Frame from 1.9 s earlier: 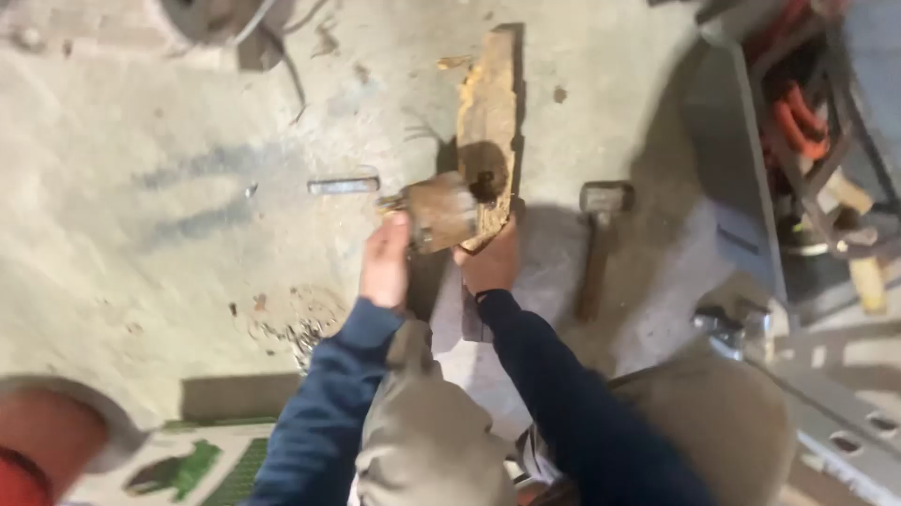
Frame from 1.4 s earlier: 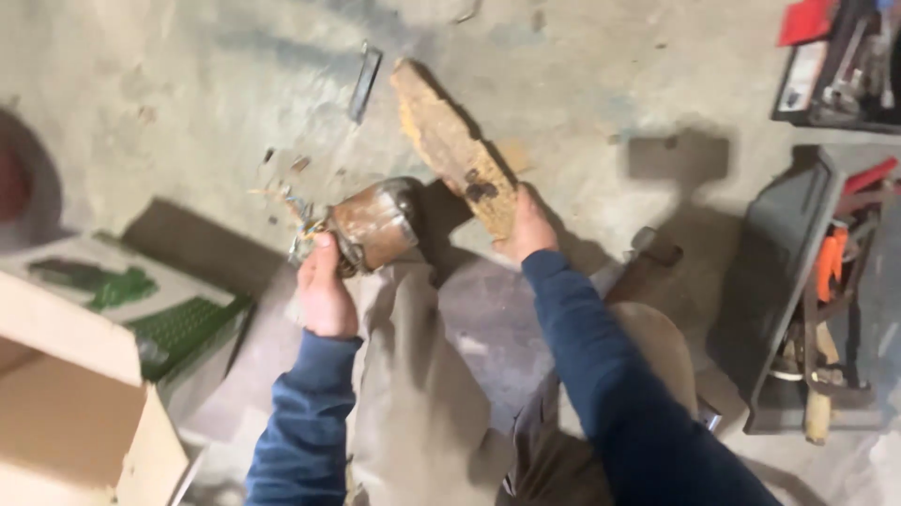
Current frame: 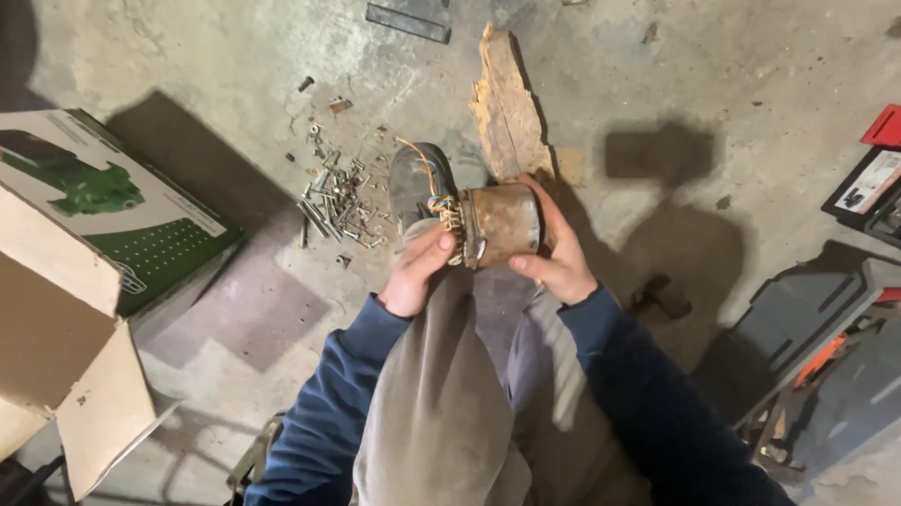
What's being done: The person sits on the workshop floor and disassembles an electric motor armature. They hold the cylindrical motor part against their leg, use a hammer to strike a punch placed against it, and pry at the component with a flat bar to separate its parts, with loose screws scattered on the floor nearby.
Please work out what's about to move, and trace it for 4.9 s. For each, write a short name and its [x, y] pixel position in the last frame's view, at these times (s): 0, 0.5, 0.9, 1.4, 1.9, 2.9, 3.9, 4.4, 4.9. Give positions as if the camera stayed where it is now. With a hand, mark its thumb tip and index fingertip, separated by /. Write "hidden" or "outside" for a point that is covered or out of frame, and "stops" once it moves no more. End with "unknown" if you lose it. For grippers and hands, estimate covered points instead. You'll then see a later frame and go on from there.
rusty cylindrical motor part with copper windings: [496, 225] [523, 195] [519, 199] [471, 235] [468, 230] [472, 228] [455, 209] [459, 210] [444, 204]
left hand: [441, 236]/[470, 231] [500, 244]/[512, 211] [477, 280]/[483, 254] [463, 185]/[472, 188] [446, 185]/[461, 186] [445, 181]/[463, 187] [462, 250]/[420, 176] [480, 258]/[422, 173] [460, 245]/[414, 160]
right hand: [508, 265]/[521, 179] [551, 216]/[560, 164] [561, 194]/[547, 152] [485, 222]/[476, 185] [482, 216]/[476, 180] [497, 208]/[489, 197] [475, 236]/[481, 176] [473, 228]/[480, 177] [457, 210]/[465, 199]

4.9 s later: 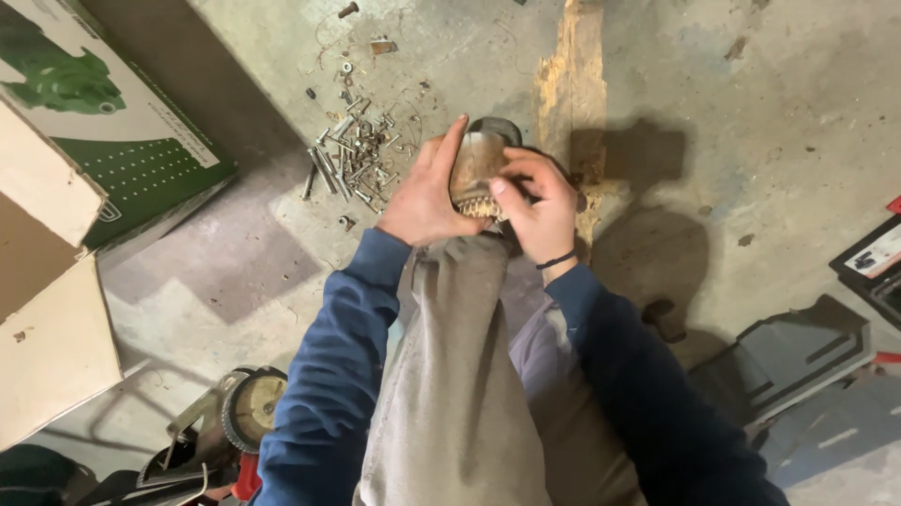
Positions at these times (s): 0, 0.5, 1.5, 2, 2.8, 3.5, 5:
rusty cylindrical motor part with copper windings: [479, 174] [469, 147] [469, 133] [470, 180] [408, 187] [409, 157] hidden
left hand: [485, 225]/[460, 113] [462, 145]/[443, 98] [457, 80]/[470, 127] [457, 180]/[440, 125] [404, 240]/[366, 144] [417, 182]/[396, 109] unknown
right hand: [491, 184]/[502, 174] [500, 166]/[503, 133] [503, 131]/[505, 125] [499, 211]/[507, 162] [596, 251]/[600, 236] [615, 320]/[620, 313] [728, 266]/[737, 256]

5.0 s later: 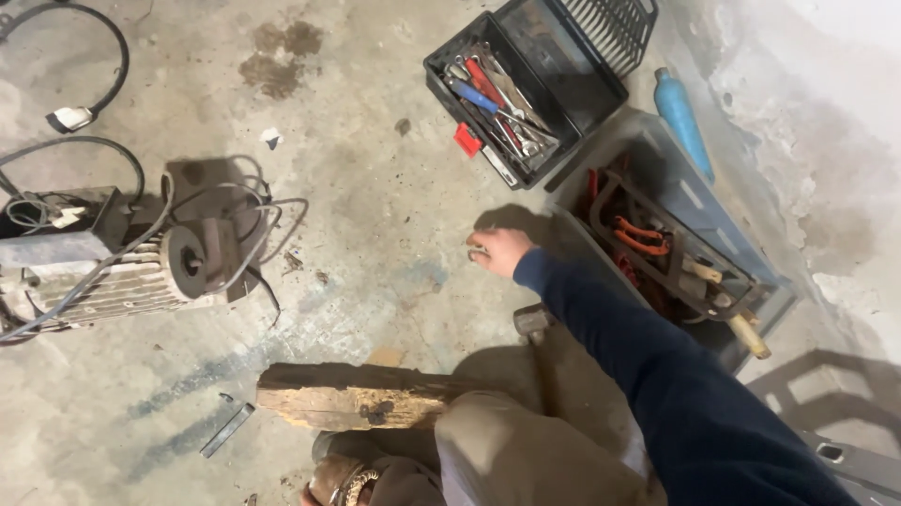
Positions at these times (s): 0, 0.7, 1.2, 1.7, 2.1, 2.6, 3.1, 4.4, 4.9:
rusty cylindrical motor part with copper windings: hidden hidden [361, 456] [354, 422] [349, 432] [359, 420] [368, 422] [331, 424] [332, 417]
flat steel chisel: [227, 429] [227, 429] [227, 429] [227, 429] [227, 429] [227, 429] [227, 429] [353, 431] [384, 430]
right hand: [473, 255]/[471, 244] [412, 365]/[405, 350] [375, 492]/[373, 444] [385, 439]/[360, 387] [390, 438]/[360, 396] [396, 427]/[368, 386] [402, 415]/[380, 381] [405, 443]/[385, 399] [421, 436]/[404, 417]

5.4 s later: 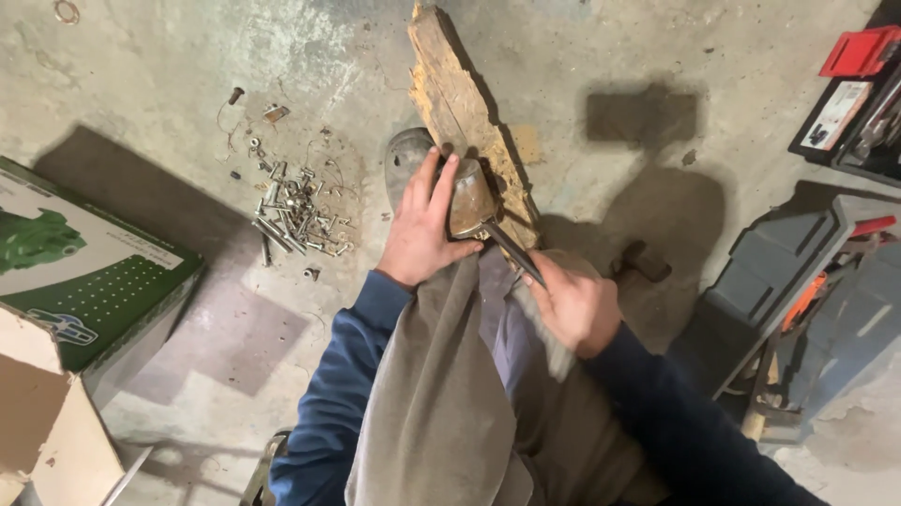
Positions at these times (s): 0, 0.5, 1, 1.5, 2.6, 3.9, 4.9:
rusty cylindrical motor part with copper windings: [469, 198] [467, 198] [518, 202] [618, 178] [639, 166] [549, 181] [510, 126]
flat steel chisel: [514, 252] [511, 249] [599, 176] [691, 158] [785, 156] [632, 204] [595, 223]
left hand: [479, 251]/[453, 156] [476, 249]/[459, 168] [525, 239]/[510, 158] [628, 184]/[615, 125] [617, 194]/[645, 124] [527, 231]/[583, 159] [507, 173]/[503, 66]
right hand: [529, 277]/[533, 252] [524, 274]/[529, 253] [588, 211]/[569, 196] [634, 201]/[620, 191] [710, 179]/[715, 172] [628, 213]/[626, 222] [583, 243]/[587, 250]

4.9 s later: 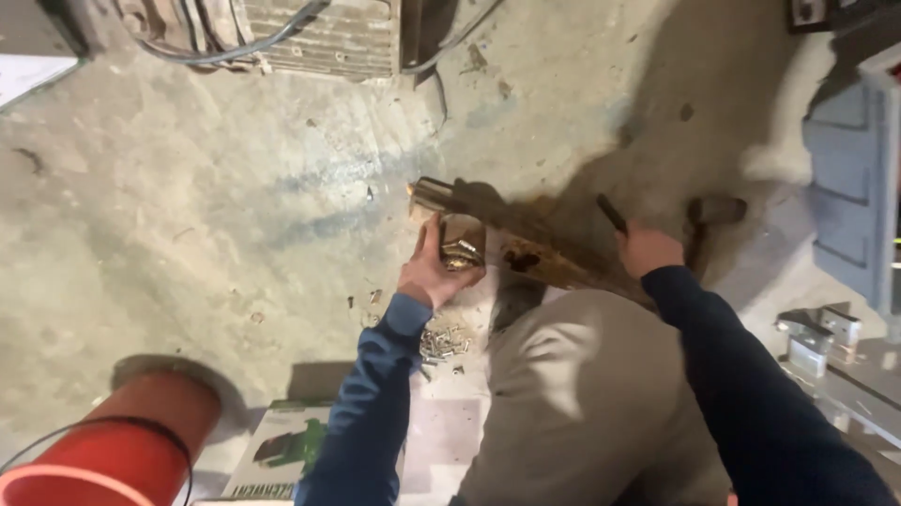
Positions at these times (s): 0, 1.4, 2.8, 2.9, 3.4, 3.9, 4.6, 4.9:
rusty cylindrical motor part with copper windings: [460, 243] [473, 320] [497, 262] [501, 262] [517, 267] [504, 268] stops
flat steel chisel: [612, 215] [609, 173] [657, 131] [657, 131] [669, 120] [526, 302] [451, 319] [499, 340]
left hand: [481, 272]/[432, 206] [499, 351]/[426, 292] [528, 285]/[461, 261] [525, 288]/[464, 260] [524, 300]/[490, 244] [540, 323]/[525, 295] [459, 323]/[461, 291] [512, 337]/[503, 308]
right hand: [617, 234]/[630, 233] [605, 205]/[619, 180] [643, 196]/[680, 160] [690, 200]/[716, 178] [660, 133]/[680, 127] [652, 222]/[657, 234] [686, 251]/[695, 239] [709, 245]/[747, 226]

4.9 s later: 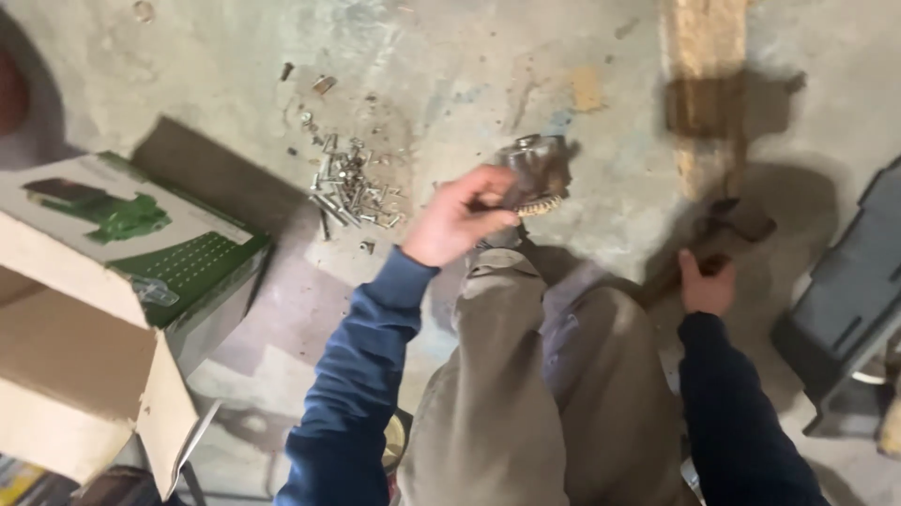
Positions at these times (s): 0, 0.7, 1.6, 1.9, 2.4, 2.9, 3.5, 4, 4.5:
flat steel chisel: [510, 190] [528, 158] [533, 176] [533, 170] [518, 177] [488, 150] [500, 134] [519, 159] [516, 157]
wooden-handled club hammer: [718, 236] [724, 211] [714, 269] [576, 377] outside [574, 349] [610, 274] [547, 247] [835, 303]
left hand: [510, 207]/[517, 171] [532, 175]/[533, 145] [530, 183]/[538, 157] [528, 179]/[533, 155] [522, 185]/[525, 160] [512, 158]/[505, 134] [516, 147]/[511, 124] [520, 165]/[524, 141] [520, 166]/[525, 143]
right hand: [685, 249]/[722, 250] [674, 239]/[701, 238] [665, 298]/[702, 288] [592, 266]/[617, 251] [656, 273]/[683, 259] [646, 286]/[649, 300] [614, 299]/[620, 310] [592, 267]/[598, 278] [710, 253]/[724, 253]

